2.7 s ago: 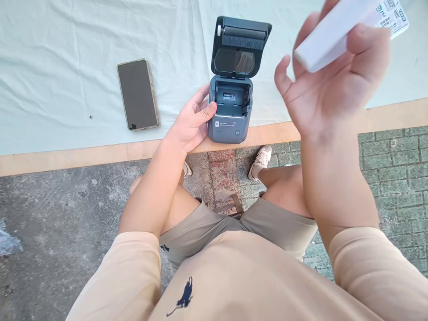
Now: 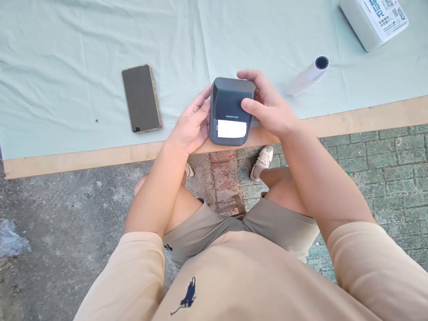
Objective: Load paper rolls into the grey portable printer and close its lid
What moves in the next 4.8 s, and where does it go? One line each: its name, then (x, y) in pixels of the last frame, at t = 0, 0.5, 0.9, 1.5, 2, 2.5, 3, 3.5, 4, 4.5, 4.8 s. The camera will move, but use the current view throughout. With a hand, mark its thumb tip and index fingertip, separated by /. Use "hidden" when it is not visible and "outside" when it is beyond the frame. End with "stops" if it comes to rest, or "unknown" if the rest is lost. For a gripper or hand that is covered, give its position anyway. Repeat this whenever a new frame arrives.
thin paper roll with wide black core: (310, 75) (310, 75) (310, 75) (310, 75) (310, 75) (310, 75) (310, 75) (331, 55) (317, 40) (236, 94) (235, 97)
thick paper roll with small core: (231, 129) (231, 129) (231, 129) (234, 112) (297, 68) (268, 89) stops
left hand: (212, 96)/(220, 84) (211, 93)/(218, 84) (223, 114)/(219, 83) stops
right hand: (237, 106)/(233, 78) (232, 130)/(235, 71) (289, 13)/(270, 65) (234, 105)/(229, 97) (295, 65)/(281, 62) (257, 101)/(267, 82) (302, 85)/(341, 52) (338, 64)/(344, 36) (319, 51)/(331, 10) (246, 104)/(234, 94) (246, 105)/(231, 98)

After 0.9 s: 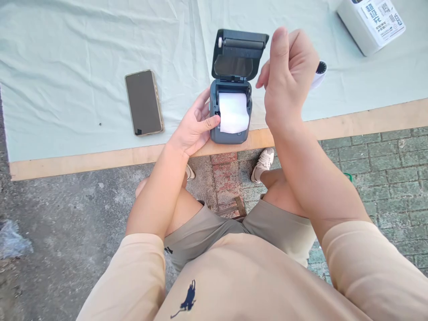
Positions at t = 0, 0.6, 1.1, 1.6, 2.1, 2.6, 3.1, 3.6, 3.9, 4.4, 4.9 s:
thin paper roll with wide black core: (319, 74) (319, 74) (319, 74) (319, 74) (319, 74) (328, 61) (313, 49) (235, 98) (235, 101) (227, 110) (232, 134)
thick paper roll with small core: (233, 111) (234, 115) (295, 74) (267, 92) stops
left hand: (223, 118)/(219, 87) (227, 120)/(223, 89) (226, 117)/(224, 92) (225, 116)/(224, 91) (225, 117)/(224, 91) (227, 118)/(225, 93) (226, 117)/(225, 91) (227, 118)/(226, 91) (226, 119)/(225, 91) (223, 106)/(226, 93) (230, 128)/(224, 92)
right hand: (285, 22)/(269, 70) (234, 108)/(230, 101) (293, 70)/(280, 67) (257, 104)/(266, 86) (302, 88)/(339, 57) (337, 69)/(342, 41) (316, 57)/(328, 18) (246, 107)/(234, 98) (246, 108)/(231, 101) (229, 111)/(231, 126) (261, 47)/(257, 15)

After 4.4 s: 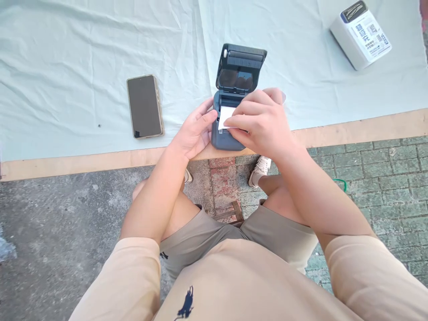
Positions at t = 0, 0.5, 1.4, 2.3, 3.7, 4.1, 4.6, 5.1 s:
thin paper roll with wide black core: (227, 116) (231, 139) (231, 139) (231, 139) (293, 68) (335, 64) (311, 90) (311, 90)
thick paper roll with small core: (267, 103) (267, 103) (267, 103) (267, 103) (267, 103) (267, 103) (267, 103) (291, 76)
left hand: (224, 112)/(226, 99) (230, 133)/(225, 98) (226, 138)/(229, 99) (212, 108)/(216, 91) (226, 122)/(225, 100) stops
right hand: (229, 116)/(230, 131) (261, 59)/(257, 30) (232, 124)/(223, 92) (237, 137)/(217, 91) (257, 95)/(255, 80) (317, 70)/(323, 59) (307, 95)/(325, 63) (277, 90)/(302, 62)

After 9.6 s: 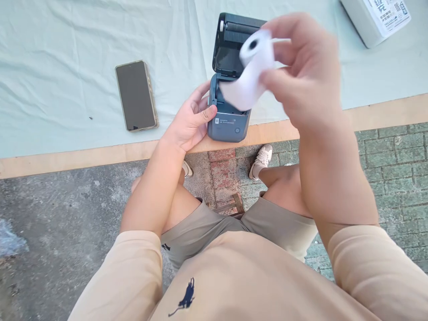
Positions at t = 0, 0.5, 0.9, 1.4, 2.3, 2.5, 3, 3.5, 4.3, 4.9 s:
grey portable printer: (230, 105) (231, 105) (230, 104) (230, 104) (229, 106) (228, 106) (228, 106) (231, 106) (228, 114) (232, 108)
thin paper roll with wide black core: (318, 69) (318, 69) (318, 69) (329, 56) (238, 84) (230, 93) (225, 103) (232, 112) stops
thick paper roll with small core: (253, 64) (275, 78) (270, 87) stops
left hand: (220, 107)/(219, 84) (220, 108)/(220, 83) (224, 105)/(221, 81) (223, 103)/(220, 82) (221, 105)/(220, 84) (222, 106)/(221, 84) (221, 97)/(223, 83) (226, 126)/(222, 81) (222, 116)/(227, 87) (216, 98)/(220, 82)
right hand: (261, 84)/(257, 55) (260, 95)/(270, 73) (307, 75)/(332, 48) (322, 61)/(352, 40) (244, 98)/(233, 82) (238, 100)/(226, 94) (222, 108)/(224, 119) (226, 58)/(230, 73) (213, 81)/(208, 83) (238, 104)/(222, 75)

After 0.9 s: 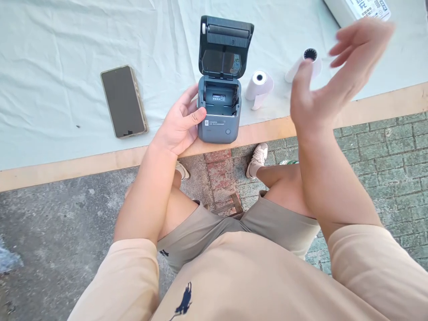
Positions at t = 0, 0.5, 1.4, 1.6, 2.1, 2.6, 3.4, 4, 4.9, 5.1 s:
grey portable printer: (219, 106) (219, 106) (217, 108) (217, 108) (217, 108) (220, 108) (218, 116) (221, 110) stops
thin paper roll with wide black core: (302, 65) (314, 55) (223, 87) (218, 96) (213, 106) (220, 115) stops
left hand: (211, 108)/(209, 84) (210, 107)/(208, 84) (208, 108)/(208, 86) (210, 109)/(209, 87) (208, 100)/(211, 86) (216, 128)/(210, 84) (211, 119)/(214, 89) (204, 102)/(207, 85) (214, 117)/(208, 88) (213, 113)/(207, 86)
right hand: (293, 74)/(315, 47) (308, 59)/(335, 37) (232, 100)/(219, 84) (227, 102)/(215, 96) (210, 111)/(214, 121) (210, 61)/(217, 75) (200, 84)/(196, 86) (227, 106)/(209, 78) (247, 36)/(249, 61) (236, 69)/(241, 83)

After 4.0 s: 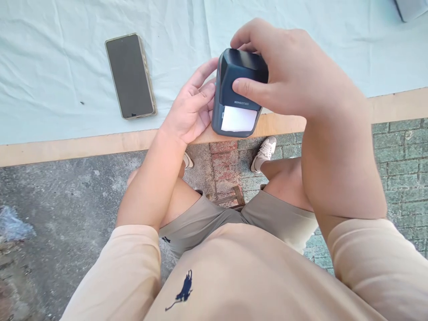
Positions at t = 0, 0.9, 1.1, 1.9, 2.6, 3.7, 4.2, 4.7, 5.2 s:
thin paper roll with wide black core: (239, 119) (239, 119) (239, 119) (264, 45) (335, 48) hidden (338, 53) stops
thick paper roll with small core: (285, 66) (285, 66) (285, 66) (285, 66) (285, 66) (298, 29) (243, 75) (236, 81) (235, 90)
left hand: (221, 81)/(226, 60) (232, 100)/(227, 64) (232, 94)/(225, 63) (227, 82)/(224, 67) (229, 81)/(223, 66) (224, 80)/(224, 66) (224, 82)/(224, 67) (225, 83)/(224, 68) (229, 93)/(225, 67)
right hand: (246, 88)/(229, 52) outside/(285, 29) (268, 38)/(271, 58) (272, 75)/(246, 38) (323, 68)/(355, 21) (296, 44)/outside (250, 86)/(238, 75) (235, 86)/(238, 87) (234, 99)/(231, 113)

